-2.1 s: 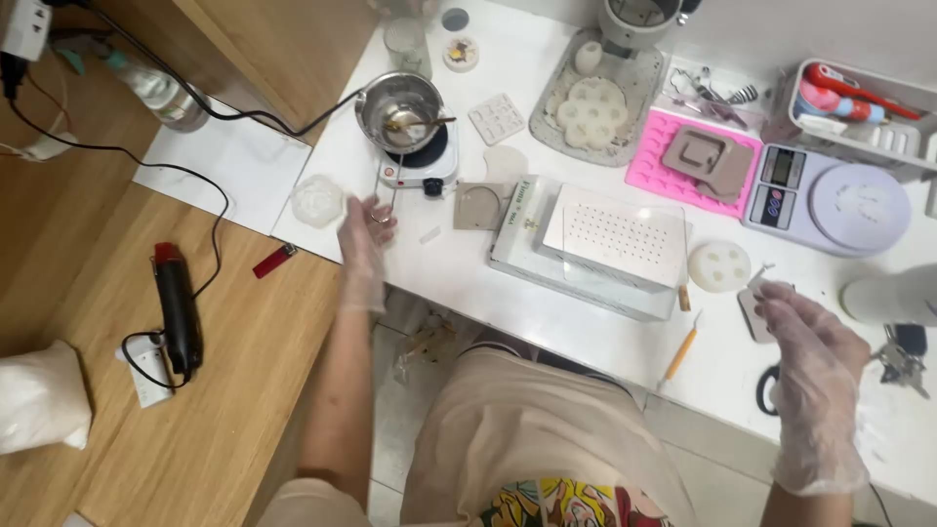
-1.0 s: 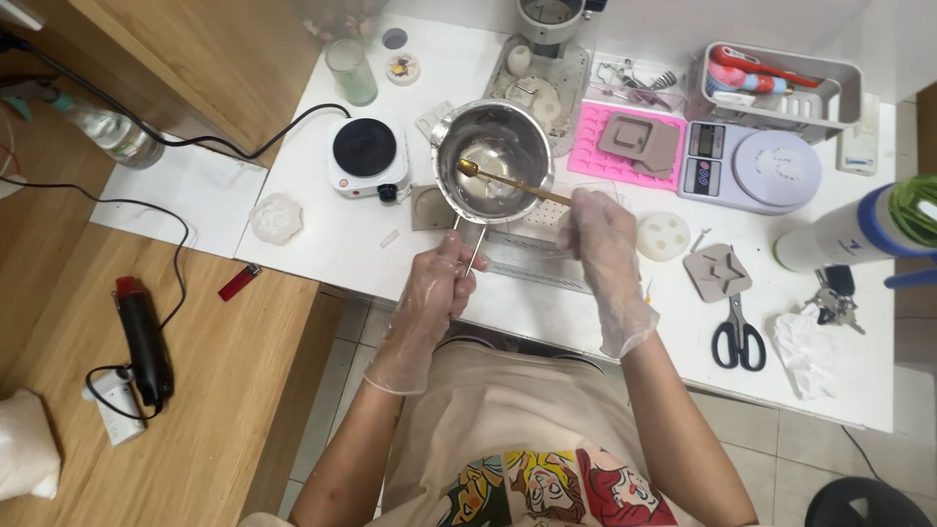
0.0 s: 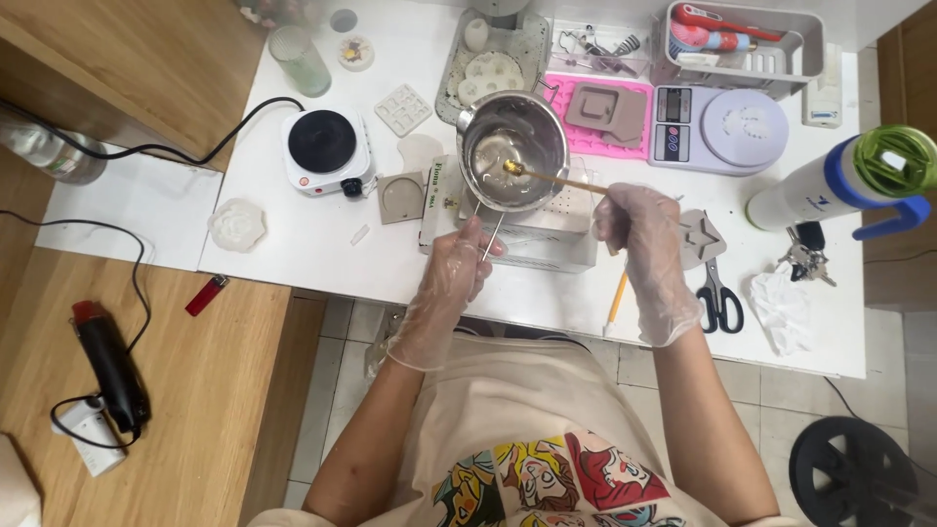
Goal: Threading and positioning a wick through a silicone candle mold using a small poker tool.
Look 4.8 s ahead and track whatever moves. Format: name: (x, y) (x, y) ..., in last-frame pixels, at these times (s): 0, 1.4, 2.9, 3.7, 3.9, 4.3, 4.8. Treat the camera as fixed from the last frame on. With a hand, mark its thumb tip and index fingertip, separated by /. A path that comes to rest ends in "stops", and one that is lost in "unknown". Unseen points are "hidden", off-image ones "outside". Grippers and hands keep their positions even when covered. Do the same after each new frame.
steel melting pot: (514, 152) (461, 149) (460, 154) (470, 155) (466, 155) (471, 154) (479, 156)
long gold spoon: (564, 180) (603, 198) (600, 184) (597, 194) (604, 181) (601, 180) (596, 186)
left hand: (472, 213)/(496, 257) (423, 211)/(452, 254) (424, 216)/(452, 260) (429, 218)/(455, 262) (429, 214)/(455, 260) (431, 216)/(458, 262) (436, 217)/(463, 263)
right hand: (623, 186)/(605, 221) (652, 200)/(640, 223) (640, 191)/(631, 216) (649, 193)/(640, 217) (650, 188)/(640, 207) stops

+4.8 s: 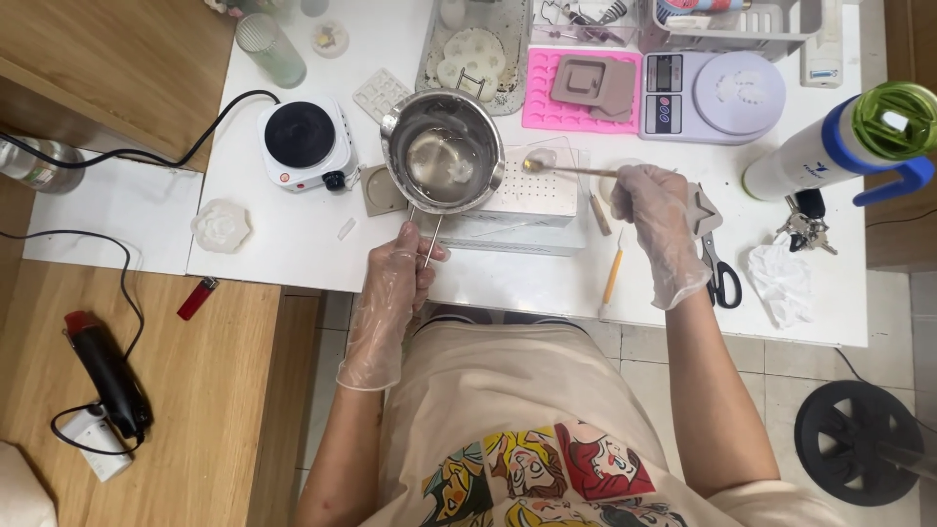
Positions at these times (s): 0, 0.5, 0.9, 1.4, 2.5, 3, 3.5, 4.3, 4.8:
steel melting pot: (445, 152) (449, 151) (461, 153) (458, 160) (402, 161) stops
long gold spoon: (581, 170) (606, 149) (519, 187) (522, 183) (543, 183) (533, 182) (540, 190) (538, 185) (551, 184)
left hand: (406, 219)/(440, 263) (412, 218)/(442, 261) (426, 226)/(453, 270) (424, 226)/(451, 269) (374, 228)/(410, 268) stops
right hand: (627, 172)/(620, 194) (666, 167)/(655, 192) (561, 186)/(560, 221) (578, 181)/(574, 211) (583, 187)/(578, 208) (576, 184)/(572, 204) (583, 188)/(578, 211) (570, 195)/(574, 230) (590, 191)/(584, 213)

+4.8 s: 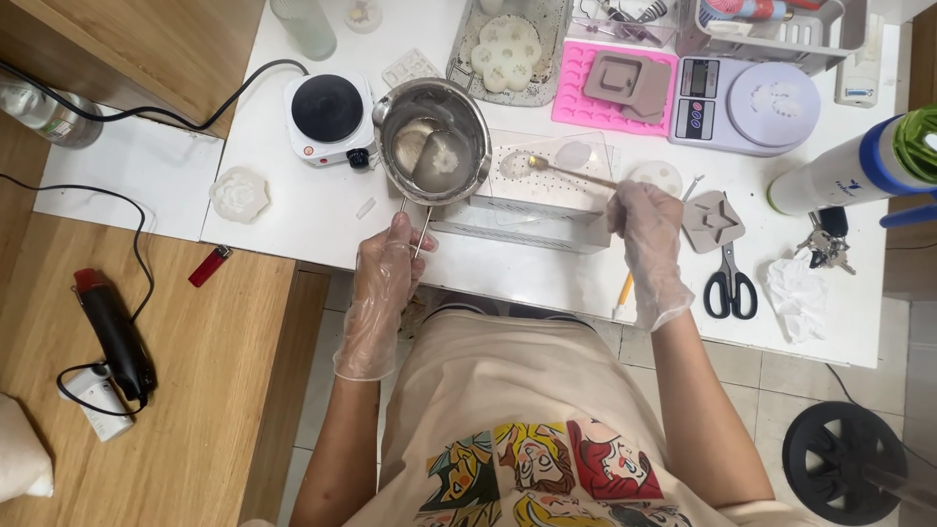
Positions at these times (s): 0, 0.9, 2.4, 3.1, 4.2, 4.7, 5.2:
long gold spoon: (581, 176) (586, 168) (576, 206) (565, 208) (575, 216) (582, 202) (564, 212)
right hand: (621, 186)/(613, 208) (633, 179)/(624, 203) (622, 217)/(613, 239) (611, 212)/(603, 233) (623, 216)/(617, 238) (627, 212)/(618, 229) (613, 212)/(607, 236)

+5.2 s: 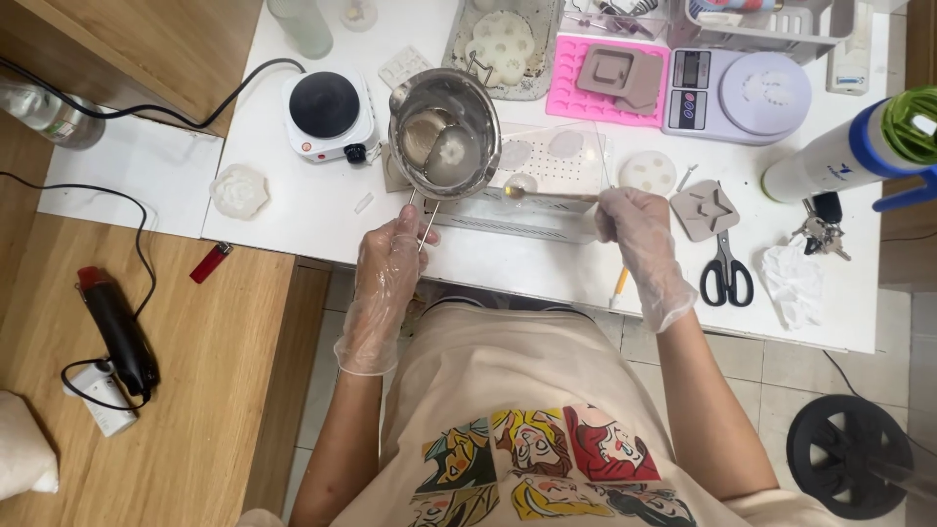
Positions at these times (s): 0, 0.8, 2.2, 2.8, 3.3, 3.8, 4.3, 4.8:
steel melting pot: (445, 133) (438, 128) (324, 102) (282, 79) (328, 67) stops
long gold spoon: (561, 196) (564, 189) (371, 119) (306, 88) (348, 77) stops
wooden-handled poker awl: hidden (618, 192) (618, 192) (618, 192) (618, 192) (618, 192) (648, 203) (734, 162)
left hand: (410, 204)/(433, 248) (402, 204)/(429, 247) (307, 174)/(348, 205) (273, 130)/(302, 151) (251, 155)/(242, 154) (511, 225)/(462, 156) (580, 206)/(577, 97) (540, 205)/(583, 104)
right hand: (608, 194)/(603, 218) (604, 214)/(604, 233) (516, 183)/(525, 201) (669, 255)/(659, 263) (655, 277)/(655, 280) (638, 205)/(647, 193) (647, 216)/(650, 188) (748, 147)/(735, 150)

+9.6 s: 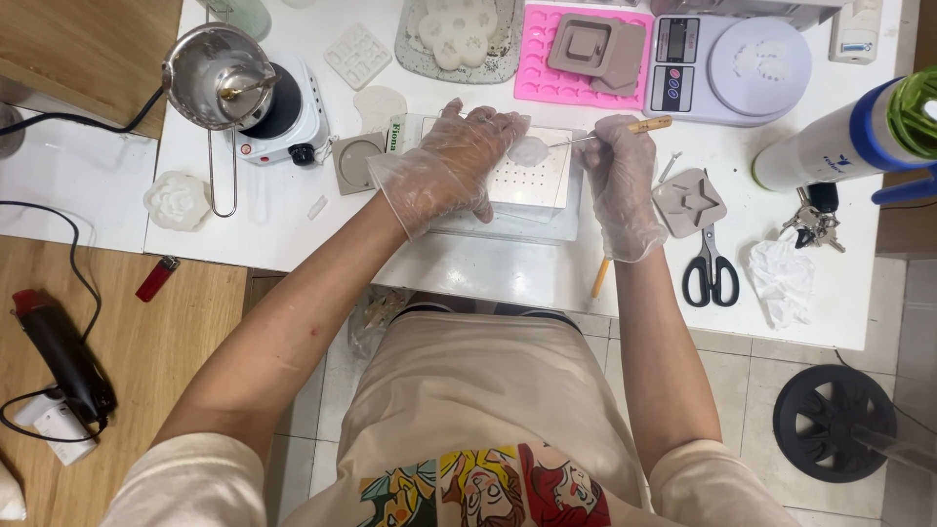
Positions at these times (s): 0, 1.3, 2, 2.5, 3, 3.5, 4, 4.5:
wooden-handled poker awl: (615, 132) (619, 132) (652, 238) (625, 251) (584, 270) stops
orange craft knife tool: (600, 275) (600, 275) (600, 275) (615, 233) (553, 160) (545, 160) stops
right hand: (605, 127)/(603, 134) (606, 124)/(607, 131) (632, 243)/(648, 265) (599, 242)/(619, 213) (586, 173)/(575, 166) (573, 168)/(586, 177) (582, 174)/(585, 175) (591, 171)/(578, 163)

